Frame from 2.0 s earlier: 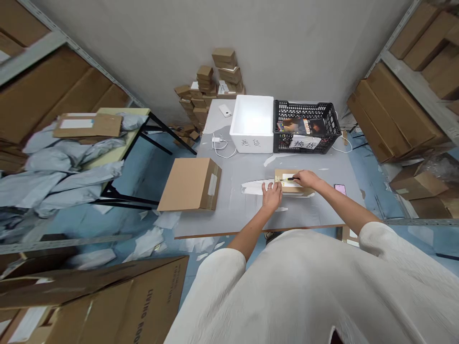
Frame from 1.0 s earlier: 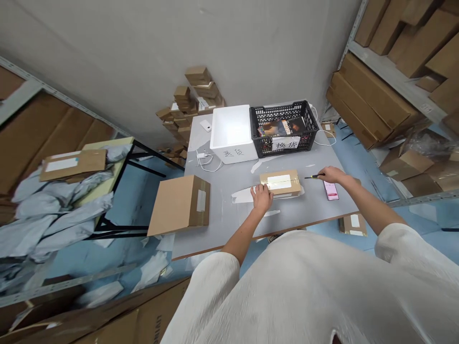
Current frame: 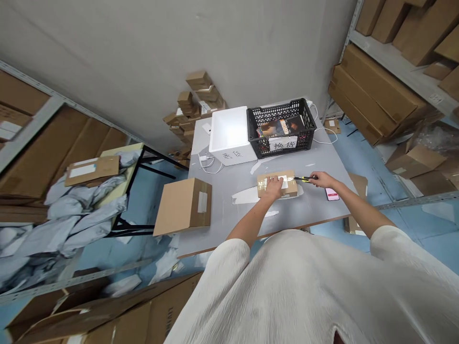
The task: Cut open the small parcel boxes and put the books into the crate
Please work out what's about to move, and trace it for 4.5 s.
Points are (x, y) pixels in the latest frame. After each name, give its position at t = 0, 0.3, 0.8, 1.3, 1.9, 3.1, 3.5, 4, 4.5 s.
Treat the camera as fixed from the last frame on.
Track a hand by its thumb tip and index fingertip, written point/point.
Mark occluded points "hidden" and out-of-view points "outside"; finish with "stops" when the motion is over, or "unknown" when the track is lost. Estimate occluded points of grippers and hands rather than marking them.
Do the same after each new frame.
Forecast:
black and yellow utility knife: (305, 179) (303, 179) (303, 181) (310, 181) (306, 185) (306, 174) (284, 173) (291, 178) (296, 179)
left hand: (283, 195)/(283, 182) (282, 195)/(283, 185) (282, 196)/(283, 185) (284, 187)/(282, 177) (282, 181)/(283, 171) (281, 186)/(279, 176) (274, 198)/(275, 190) (267, 190)/(266, 183) (284, 184)/(275, 174)
right hand: (308, 181)/(310, 181) (307, 178)/(307, 179) (304, 182)/(307, 185) (311, 182)/(311, 186) (309, 188)/(305, 182) (306, 178)/(305, 173) (286, 177)/(284, 172) (290, 182)/(290, 178) (293, 181)/(295, 180)

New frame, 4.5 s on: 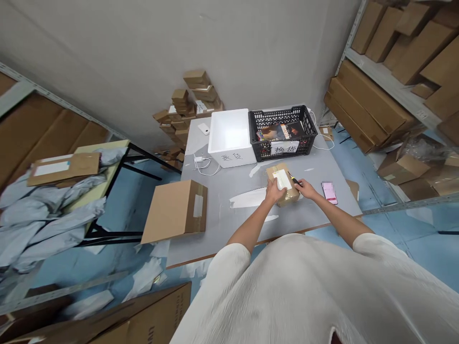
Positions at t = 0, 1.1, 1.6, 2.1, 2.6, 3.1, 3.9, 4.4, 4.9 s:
small cardboard parcel box: (283, 183) (288, 185) (271, 190) (271, 191) (270, 192) stops
black and yellow utility knife: (298, 183) (311, 188) (296, 189) (300, 187) (294, 186) (299, 190) (300, 194) (298, 193) (309, 183)
left hand: (285, 188)/(276, 178) (287, 198)/(289, 178) (271, 202)/(276, 187) (279, 202)/(283, 190) (279, 202)/(283, 191) (279, 202)/(282, 191) (276, 191)/(278, 180) stops
right hand: (294, 185)/(296, 184) (305, 182)/(307, 185) (290, 188)/(292, 190) (300, 190)/(301, 191) (298, 185)/(295, 185) (301, 194)/(302, 196) (302, 196)/(298, 193) (300, 197)/(298, 190) (310, 187)/(309, 181)

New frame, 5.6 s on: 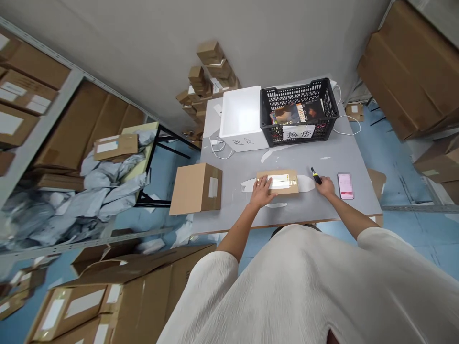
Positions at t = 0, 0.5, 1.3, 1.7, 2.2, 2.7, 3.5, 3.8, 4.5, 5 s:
black and yellow utility knife: (316, 177) (319, 177) hidden hidden (303, 182) stops
left hand: (277, 193)/(272, 178) (277, 194)/(272, 178) (267, 188)/(257, 176) (267, 189)/(264, 180) (266, 191)/(264, 184) (260, 187)/(261, 189) (266, 202)/(259, 183) (269, 199)/(261, 174) (268, 200)/(265, 171) (268, 199)/(264, 170)
right hand: (317, 183)/(319, 180) (316, 183)/(322, 178) (296, 175)/(300, 169) (295, 170)/(298, 168) (290, 167)/(289, 161) (291, 169)/(292, 167) (283, 180)/(289, 168) (287, 180)/(290, 169) (309, 178)/(313, 172) (278, 181)/(274, 180)

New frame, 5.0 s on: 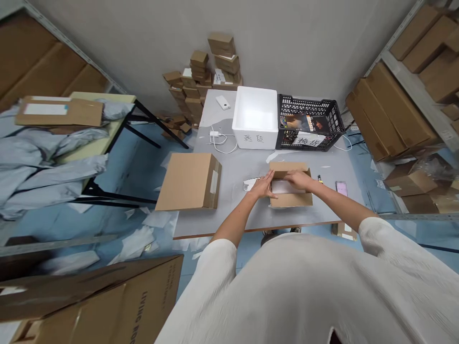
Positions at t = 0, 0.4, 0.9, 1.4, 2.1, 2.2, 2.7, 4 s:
small cardboard parcel box: (290, 185) (290, 185) (289, 185) (289, 186) (291, 186) (292, 186) (291, 187) (273, 182)
white translucent foam wrap: (284, 186) (294, 183) (292, 185) (293, 184) (296, 183) (296, 184) (292, 184) hidden
left hand: (277, 199)/(274, 170) (276, 200)/(274, 171) (276, 201)/(274, 172) (276, 201)/(274, 172) (280, 201)/(276, 172) (280, 201)/(276, 173) (280, 200)/(277, 180) (259, 194)/(258, 185)
right hand: (290, 181)/(284, 181) (279, 194)/(273, 192) (278, 196)/(271, 194) (277, 195)/(271, 193) (278, 193)/(275, 192) (278, 192)/(275, 192) (294, 180)/(293, 181) unknown

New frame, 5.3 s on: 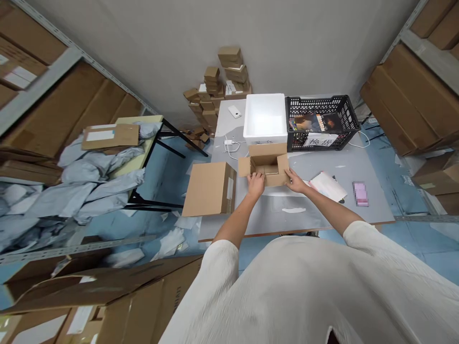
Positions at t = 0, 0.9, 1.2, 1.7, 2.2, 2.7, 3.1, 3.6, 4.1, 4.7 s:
book with red-striped cover: (328, 187) (326, 186) (325, 186) (319, 188) (317, 190) (320, 189) (322, 189) (318, 190) (317, 190) (301, 188)
white translucent foam wrap: (328, 187) (326, 186) (324, 186) (317, 189) (315, 190) (318, 190) (320, 190) (319, 189) (333, 186) (324, 188)
left hand: (264, 182)/(267, 177) (310, 191)/(316, 185) (316, 201)/(317, 194) (310, 208)/(309, 202) (309, 210)/(309, 205) (316, 201)/(316, 194) (319, 202)/(319, 196) (313, 206)/(313, 199) (315, 212)/(313, 199) (296, 197)/(293, 191)
right hand: (285, 184)/(283, 169) (331, 192)/(333, 185) (335, 193)/(336, 187) (322, 199)/(323, 192) (325, 195)/(324, 194) (344, 183)/(341, 180) (332, 188)/(326, 187) (327, 195)/(324, 191) (322, 193)/(322, 192) (300, 200)/(298, 194)

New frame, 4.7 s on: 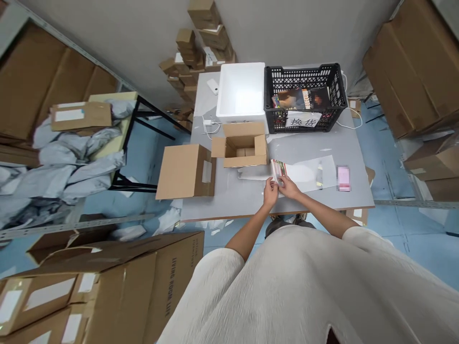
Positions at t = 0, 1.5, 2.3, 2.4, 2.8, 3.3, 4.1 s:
book with red-striped cover: (278, 174) (275, 179) (275, 180) (276, 179) (309, 173) (322, 173) (320, 175)
white translucent foam wrap: (308, 174) (308, 174) (308, 174) (308, 174) (294, 175) (298, 174) (293, 174)
left hand: (274, 183)/(272, 177) (273, 197)/(272, 188) (273, 199)/(269, 187) (272, 196)/(269, 186) (290, 182)/(291, 174) (303, 180)/(305, 173) (302, 177)/(303, 173)
right hand: (278, 186)/(277, 180) (282, 185)/(287, 182) (281, 184)/(283, 181) (283, 184)/(284, 179) (316, 177)/(315, 172) (326, 177)/(326, 174) (326, 180)/(325, 177)

